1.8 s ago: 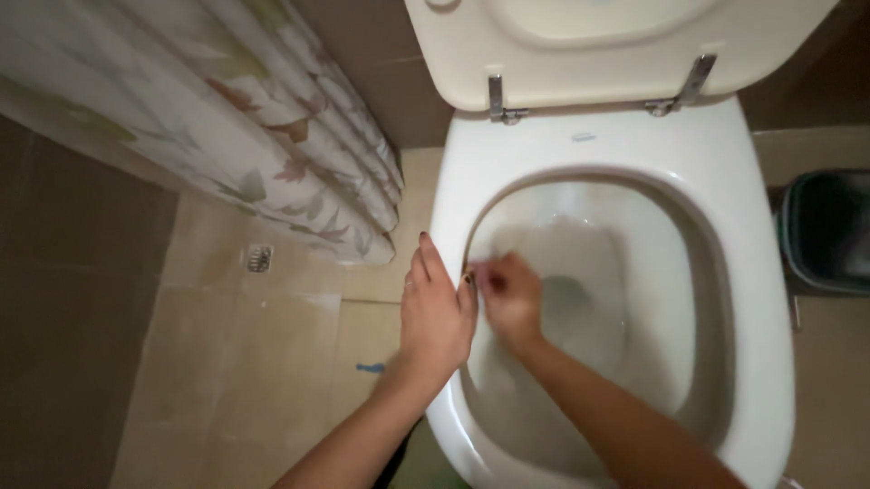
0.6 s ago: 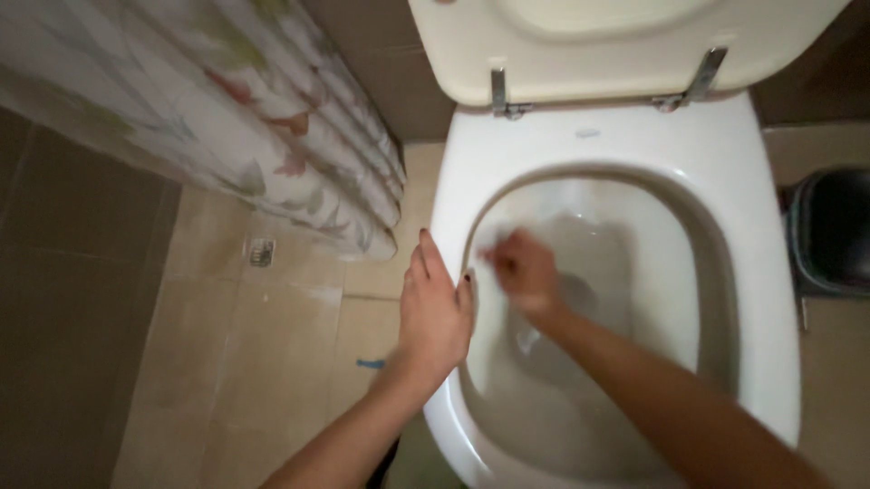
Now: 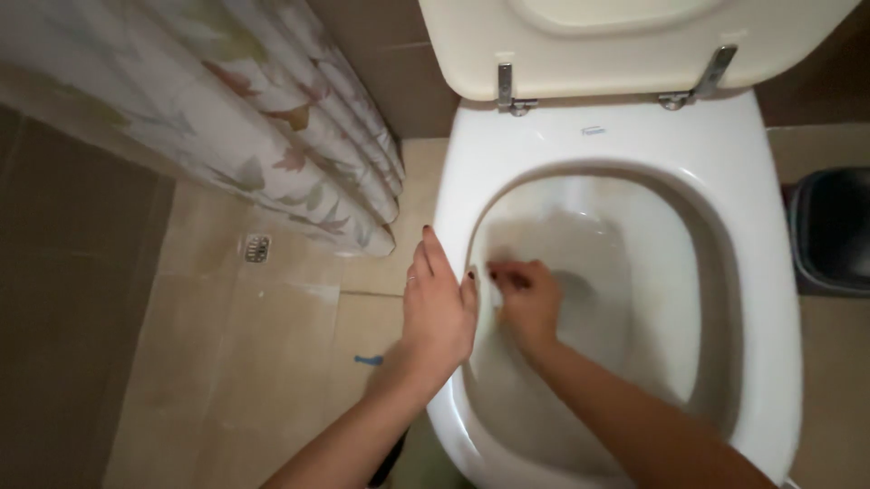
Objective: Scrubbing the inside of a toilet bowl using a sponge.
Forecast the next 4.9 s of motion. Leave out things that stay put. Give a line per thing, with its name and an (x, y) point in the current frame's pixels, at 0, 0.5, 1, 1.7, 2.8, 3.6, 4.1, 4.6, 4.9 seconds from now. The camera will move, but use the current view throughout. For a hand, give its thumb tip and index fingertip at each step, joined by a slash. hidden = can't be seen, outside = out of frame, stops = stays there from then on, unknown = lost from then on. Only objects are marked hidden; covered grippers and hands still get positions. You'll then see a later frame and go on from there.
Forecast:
yellow and white scrubbing sponge: (498, 264) (524, 204) (541, 195) (527, 196) (485, 318) (492, 340) (496, 353) stops
right hand: (499, 262)/(498, 255) (512, 212)/(508, 212) (530, 202)/(523, 203) (519, 209)/(516, 211) (487, 324)/(487, 326) (482, 346)/(480, 342) (493, 355)/(497, 353) (487, 341)/(487, 337) (483, 334)/(486, 334)

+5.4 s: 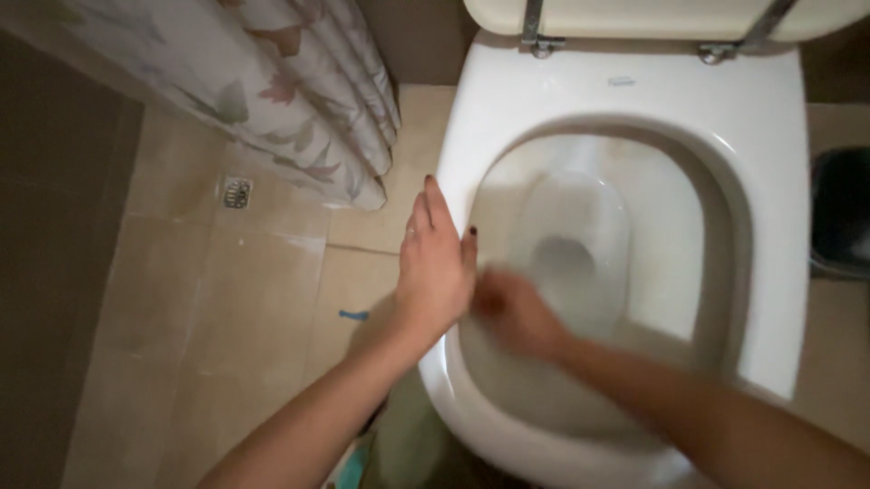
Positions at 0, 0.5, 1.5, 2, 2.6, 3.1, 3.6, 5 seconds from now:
yellow and white scrubbing sponge: (492, 281) (497, 261) (472, 337) (530, 347) (617, 361) (564, 392) (502, 350) (627, 290)
left hand: (469, 235)/(424, 177) (469, 238)/(425, 181) (470, 234)/(423, 179) (470, 235)/(422, 182) (471, 235)/(422, 184) (473, 252)/(424, 184) (463, 255)/(412, 189) (538, 301)/(580, 244)
right hand: (479, 303)/(481, 302) (493, 274)/(491, 270) (484, 345)/(482, 345) (480, 264)/(478, 257) (618, 367)/(611, 365) (569, 380)/(569, 376) (501, 357)/(501, 341) (596, 342)/(606, 334)

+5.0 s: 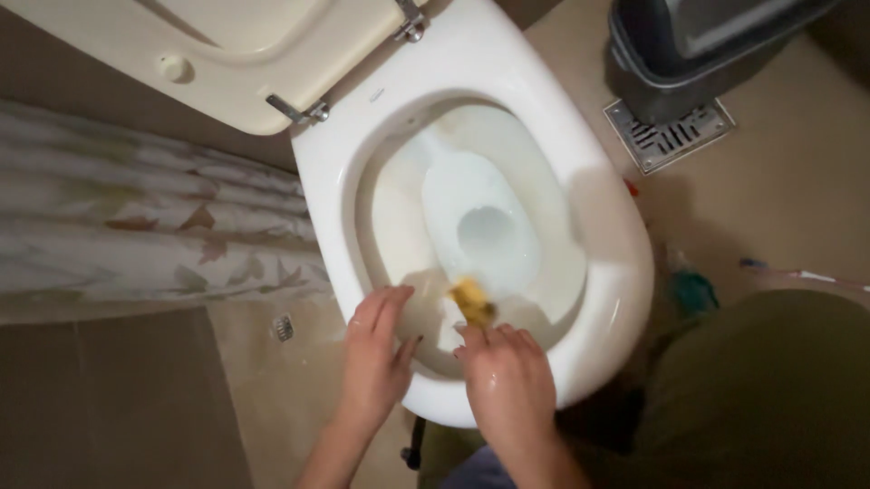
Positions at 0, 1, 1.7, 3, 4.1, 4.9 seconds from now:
yellow and white scrubbing sponge: (470, 302) (505, 290) (493, 287) (464, 280) hidden hidden
left hand: (411, 340)/(408, 289) (427, 264)/(442, 238) (372, 292)/(380, 291) (447, 281)/(432, 251) (362, 276)/(361, 265) (362, 275)/(362, 266)
right hand: (459, 353)/(467, 343) (490, 336)/(483, 322) (435, 288)/(439, 284) (459, 299)/(470, 269) (437, 273)/(430, 266) (433, 271)/(426, 267)

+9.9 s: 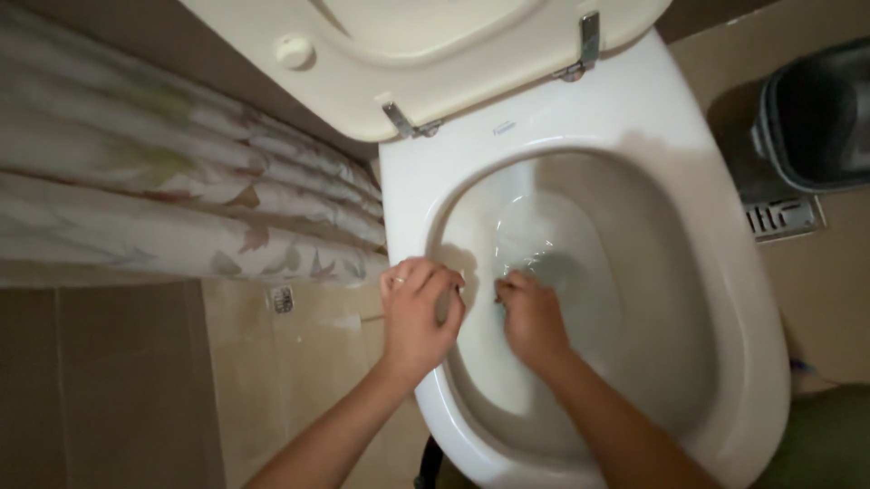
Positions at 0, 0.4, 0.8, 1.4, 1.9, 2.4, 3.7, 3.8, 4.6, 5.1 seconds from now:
right hand: (511, 302)/(501, 297) (511, 310)/(495, 299) (507, 309)/(494, 298) (505, 320)/(491, 311) (507, 309)/(495, 299) (499, 318)/(495, 320) (488, 315)/(493, 317) (489, 314)/(492, 316) stops

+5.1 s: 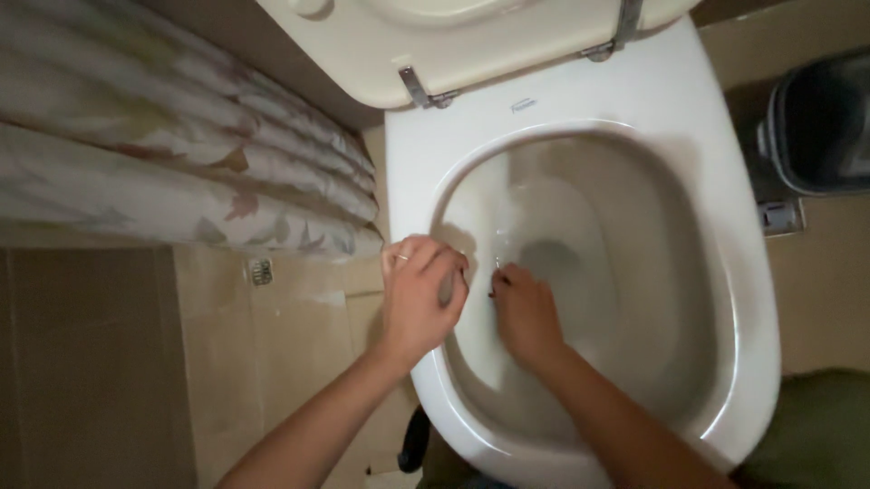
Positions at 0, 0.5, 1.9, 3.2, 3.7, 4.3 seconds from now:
yellow and white scrubbing sponge: hidden hidden hidden (481, 324) (506, 346) (505, 233)
left hand: (460, 278)/(464, 271) (459, 279)/(462, 272) (459, 278)/(463, 273) (471, 274)/(479, 265) (507, 329)/(514, 311) (506, 286)/(506, 288)
right hand: (503, 304)/(499, 300) (500, 305)/(497, 302) (517, 310)/(498, 299) (480, 344)/(491, 345) (501, 365)/(511, 331) (634, 359)/(631, 335)

